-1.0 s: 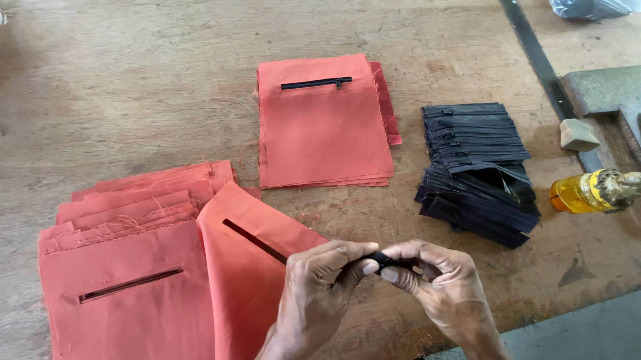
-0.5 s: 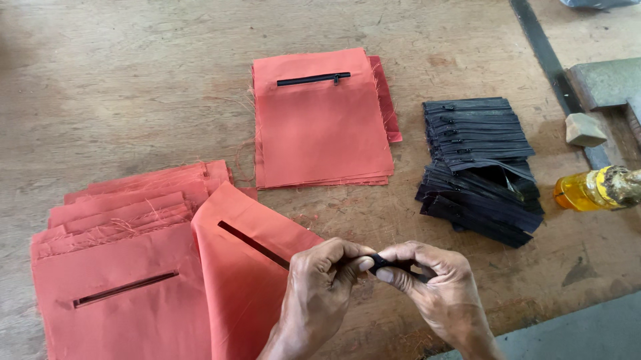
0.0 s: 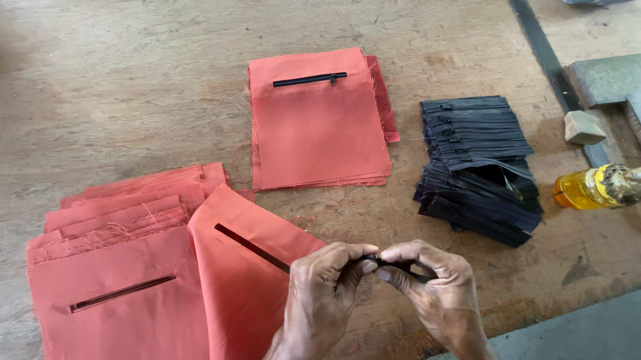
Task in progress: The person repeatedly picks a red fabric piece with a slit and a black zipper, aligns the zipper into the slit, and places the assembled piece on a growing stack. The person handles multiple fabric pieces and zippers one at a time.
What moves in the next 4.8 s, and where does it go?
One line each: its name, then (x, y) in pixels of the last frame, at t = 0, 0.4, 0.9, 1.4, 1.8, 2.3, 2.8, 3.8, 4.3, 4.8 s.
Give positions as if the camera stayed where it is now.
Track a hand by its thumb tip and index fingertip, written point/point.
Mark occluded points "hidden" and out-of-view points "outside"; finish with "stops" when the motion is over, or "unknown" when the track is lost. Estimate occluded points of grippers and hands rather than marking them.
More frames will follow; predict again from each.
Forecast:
black zipper: (381, 263) (385, 270) (387, 281) (388, 283) (377, 294) (367, 301) (345, 282) (337, 277) stops
red fabric piece with a slit: (247, 279) (247, 279) (247, 279) (247, 279) (247, 279) (247, 279) (247, 279) (255, 347) (344, 334) outside
left hand: (373, 262)/(371, 251) (384, 271)/(372, 246) (380, 272)/(362, 241) (381, 274)/(382, 258) (371, 314)/(360, 268) (343, 299)/(336, 283) (263, 264)/(240, 240) (226, 315)/(206, 280) (304, 318)/(289, 263) outside/(294, 345)
right hand: (381, 272)/(384, 259) (385, 270)/(387, 256) (387, 271)/(394, 256) (386, 283)/(400, 267) (403, 281)/(402, 260) (424, 294)/(404, 276) (404, 274)/(404, 253) (400, 268)/(395, 257) (396, 296)/(393, 269) outside

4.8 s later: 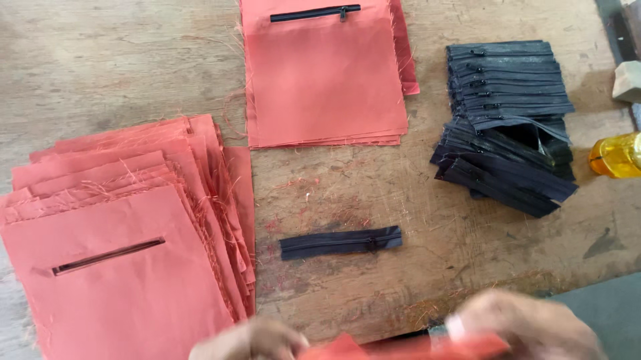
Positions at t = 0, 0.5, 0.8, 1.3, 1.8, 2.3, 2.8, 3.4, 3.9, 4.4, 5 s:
red fabric piece with a slit: (376, 352) (354, 316) (356, 313) (354, 308) (355, 306) (353, 305) (352, 300) (351, 292) (352, 289) stops
left hand: (295, 328)/(294, 310) (262, 288)/(265, 283) (272, 292)/(265, 288) (270, 281)/(267, 277) (269, 287)/(265, 282) (271, 283)/(261, 281) (271, 275)/(260, 268) (276, 265)/(265, 261) (277, 261)/(267, 257) stops
right hand: (485, 348)/(464, 333) (422, 270)/(419, 258) (418, 270)/(419, 257) (413, 263)/(420, 250) (416, 264)/(421, 252) (413, 261)/(417, 249) (415, 250)/(418, 240) (409, 243)/(410, 231) (407, 237)/(413, 229) stops

